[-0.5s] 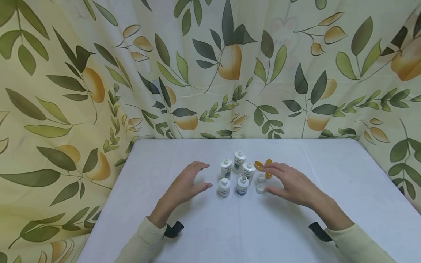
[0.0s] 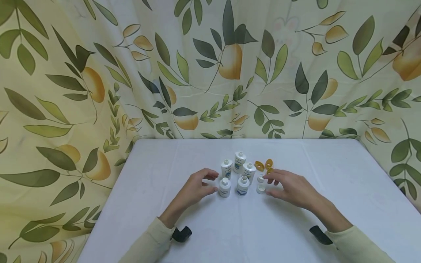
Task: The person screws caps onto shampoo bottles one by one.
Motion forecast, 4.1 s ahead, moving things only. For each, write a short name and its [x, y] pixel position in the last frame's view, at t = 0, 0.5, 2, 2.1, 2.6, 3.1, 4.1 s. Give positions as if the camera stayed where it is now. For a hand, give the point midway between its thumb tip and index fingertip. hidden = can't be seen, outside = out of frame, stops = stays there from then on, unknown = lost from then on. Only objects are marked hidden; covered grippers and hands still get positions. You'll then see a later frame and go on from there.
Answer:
small white shampoo bottle: [224, 188] [225, 188] [220, 182] [218, 182] [210, 173] [205, 164] [206, 152]
white bottle cap: [261, 188] [261, 188] [261, 188] [261, 188] [261, 188] [261, 188] [264, 180]
left hand: [226, 181] [233, 186] [230, 183] [228, 182] [219, 173] [214, 163] [214, 151]

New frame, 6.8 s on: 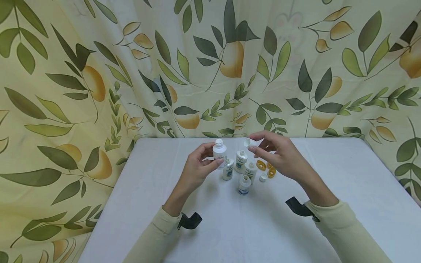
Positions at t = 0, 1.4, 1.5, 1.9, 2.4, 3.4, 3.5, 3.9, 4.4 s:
small white shampoo bottle: [220, 153] [229, 160] stops
white bottle cap: [250, 143] [234, 145] [234, 145] [233, 145] [232, 145] stops
left hand: [228, 153] [237, 159] stops
right hand: [257, 146] [242, 145] [242, 146] stops

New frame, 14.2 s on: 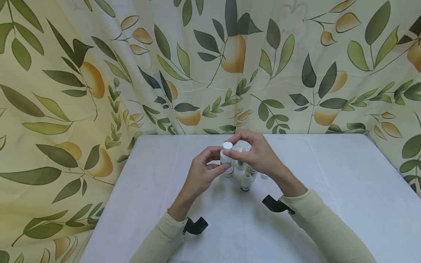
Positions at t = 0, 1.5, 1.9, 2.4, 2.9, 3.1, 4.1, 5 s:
small white shampoo bottle: [227, 161] [227, 158] [226, 157] [224, 157] [223, 159] [222, 160] [218, 161] [215, 166]
white bottle cap: [228, 147] [227, 143] [226, 143] [225, 145] [223, 148] [223, 149] [219, 152] [215, 158]
left hand: [235, 158] [236, 156] [235, 155] [233, 156] [232, 158] [231, 159] [229, 161] [225, 166]
right hand: [234, 150] [233, 146] [232, 145] [231, 147] [230, 150] [229, 151] [226, 154] [222, 161]

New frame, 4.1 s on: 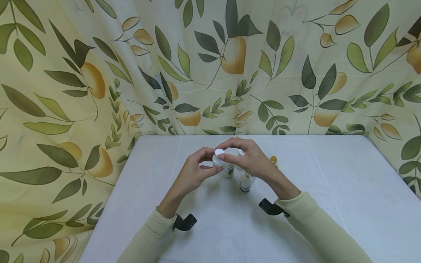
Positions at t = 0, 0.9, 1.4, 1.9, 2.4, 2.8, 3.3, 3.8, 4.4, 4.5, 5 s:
small white shampoo bottle: [218, 161] [215, 167] [210, 172] [203, 175] [197, 179] [191, 182] [186, 185] [183, 187] stops
white bottle cap: [219, 153] [215, 159] [209, 165] [202, 169] [196, 171] [190, 173] [184, 176] [181, 179] stops
left hand: [229, 161] [225, 167] [220, 171] [213, 174] [206, 177] [200, 179] [194, 182] [191, 185] [189, 187] [190, 186] [193, 178]
right hand: [226, 154] [222, 161] [214, 167] [208, 170] [202, 172] [196, 174] [191, 177] [188, 180] [187, 181] [187, 180] [191, 173]

